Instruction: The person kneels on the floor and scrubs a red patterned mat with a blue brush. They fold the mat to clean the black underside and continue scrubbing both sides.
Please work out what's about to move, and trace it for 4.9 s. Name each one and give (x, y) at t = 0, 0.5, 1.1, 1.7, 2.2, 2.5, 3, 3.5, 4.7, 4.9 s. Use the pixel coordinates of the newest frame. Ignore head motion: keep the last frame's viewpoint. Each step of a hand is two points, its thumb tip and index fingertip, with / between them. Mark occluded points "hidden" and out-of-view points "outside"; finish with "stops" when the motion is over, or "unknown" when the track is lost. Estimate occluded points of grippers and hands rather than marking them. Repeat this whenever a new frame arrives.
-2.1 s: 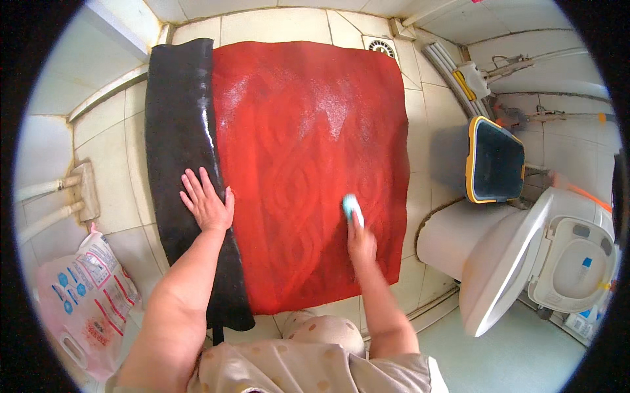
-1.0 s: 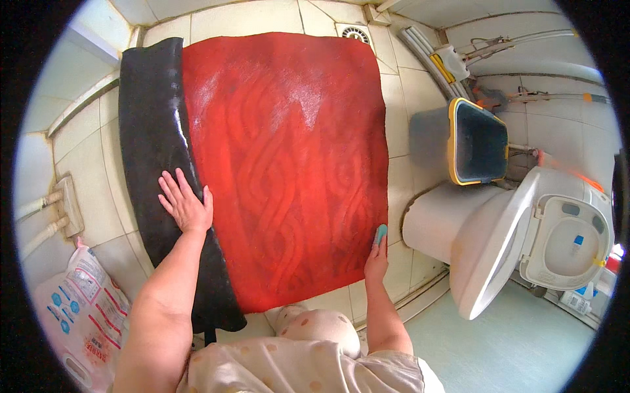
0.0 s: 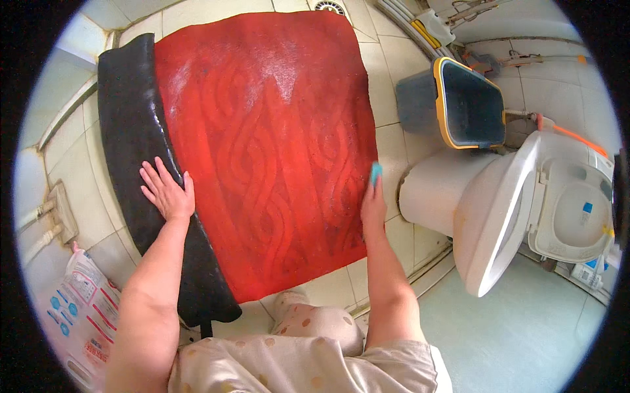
turquoise scrub brush: (375, 178) (366, 216) (342, 247) (306, 240) (292, 181) (298, 211) stops
right hand: (365, 183)/(375, 172) (361, 215)/(372, 201) (340, 243)/(345, 227) (309, 250)/(305, 234) (298, 193)/(301, 172) (351, 169)/(357, 164) (362, 163)/(365, 163) (358, 153)/(361, 151) (373, 259)/(372, 259) (427, 266)/(422, 267)

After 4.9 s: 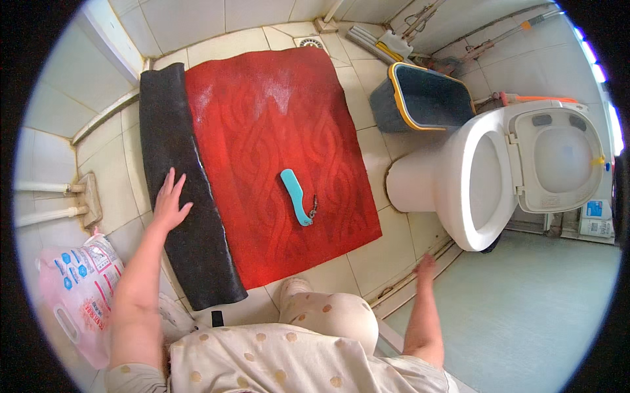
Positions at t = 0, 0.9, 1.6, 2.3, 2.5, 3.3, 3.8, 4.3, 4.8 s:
turquoise scrub brush: (295, 196) (295, 196) (295, 196) (304, 193) (305, 202) (305, 202) (306, 199) (310, 76) (298, 77)
left hand: (188, 204)/(182, 173) (112, 183)/(119, 135) (178, 167)/(177, 135) (211, 146)/(198, 121) (212, 141)/(204, 118) unknown
right hand: (428, 254)/(424, 256) (502, 232)/(503, 242) (379, 228)/(381, 211) (307, 202)/(315, 196) (336, 180)/(341, 177) (385, 199)/(387, 203) (304, 218)/(313, 196) (304, 87)/(310, 82) (296, 91)/(299, 86)

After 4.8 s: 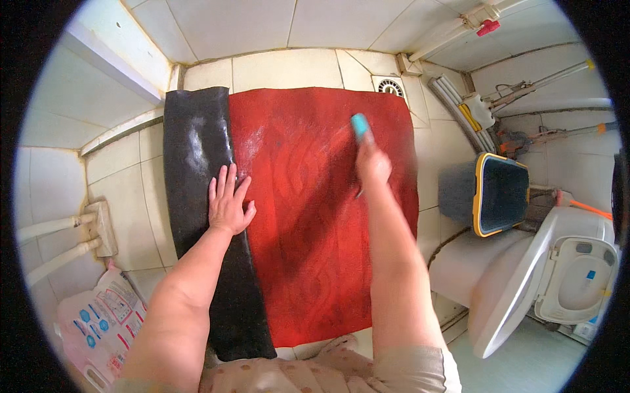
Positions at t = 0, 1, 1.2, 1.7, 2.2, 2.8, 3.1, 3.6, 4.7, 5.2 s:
turquoise scrub brush: (362, 131) (346, 123) (330, 181) (372, 144) (393, 135) (399, 131) (398, 192) (410, 213) (414, 188) (393, 149)
right hand: (358, 150)/(361, 142) (341, 141)/(342, 130) (333, 202)/(333, 184) (364, 164)/(370, 148) (387, 153)/(390, 142) (395, 146)/(399, 135) (396, 206)/(400, 188) (404, 219)/(412, 205) (402, 195)/(412, 189) (379, 161)/(399, 153)

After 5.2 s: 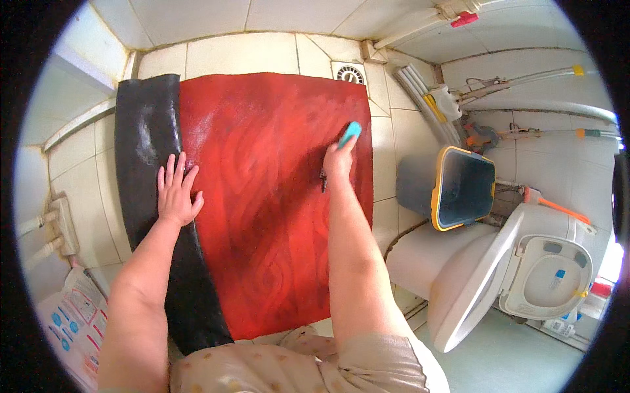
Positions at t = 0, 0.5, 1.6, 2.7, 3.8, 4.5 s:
turquoise scrub brush: (348, 137) (364, 112) (308, 88) (353, 132) (276, 84) (287, 108)
right hand: (333, 149)/(355, 141) (356, 117)/(364, 116) (311, 105)/(319, 100) (350, 143)/(360, 129) (266, 101)/(263, 87) (268, 133)/(267, 109)

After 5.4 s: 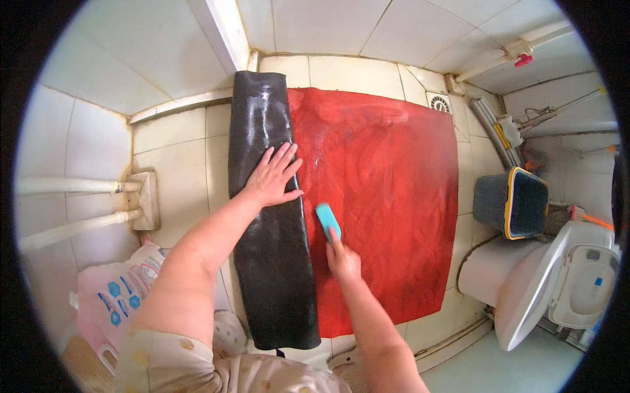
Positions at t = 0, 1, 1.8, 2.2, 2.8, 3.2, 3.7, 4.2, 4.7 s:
turquoise scrub brush: (330, 224) (347, 201) (362, 128) (351, 146) (368, 132) (363, 210) (347, 207) (308, 109) (313, 118)
right hand: (326, 244)/(330, 225) (344, 217)/(352, 195) (354, 153)/(362, 136) (347, 165)/(354, 146) (364, 152)/(371, 137) (358, 223)/(366, 202) (350, 217)/(355, 196) (298, 126)/(304, 112) (310, 139)/(316, 120)

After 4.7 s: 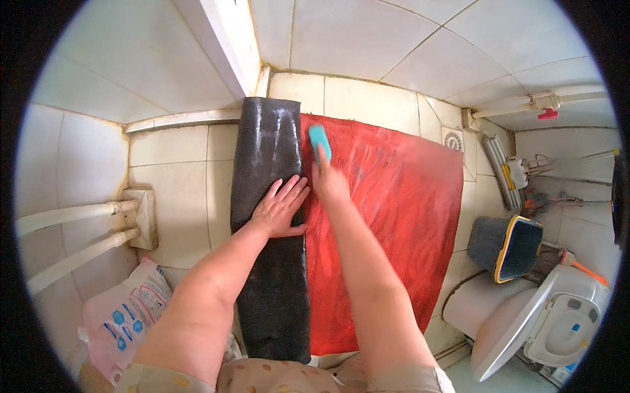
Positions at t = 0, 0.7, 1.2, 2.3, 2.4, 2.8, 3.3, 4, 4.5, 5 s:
turquoise scrub brush: (321, 145) (353, 120) (319, 137) (448, 155) (465, 166) (460, 167) (432, 291) (423, 323) (370, 304) (318, 305)
left hand: (305, 226)/(307, 186) (302, 226)/(303, 186) (300, 226)/(301, 185) (287, 226)/(293, 185) (287, 225)/(294, 185) (288, 223)/(296, 182) (286, 219)/(298, 182) (290, 210)/(304, 179) (264, 268)/(276, 236) (238, 252)/(230, 223)
right hand: (316, 168)/(324, 147) (353, 134)/(360, 138) (325, 159)/(330, 140) (444, 163)/(450, 159) (454, 164)/(458, 162) (454, 174)/(462, 170) (429, 278)/(426, 274) (422, 315)/(424, 317) (362, 317)/(377, 306) (319, 321)/(328, 306)

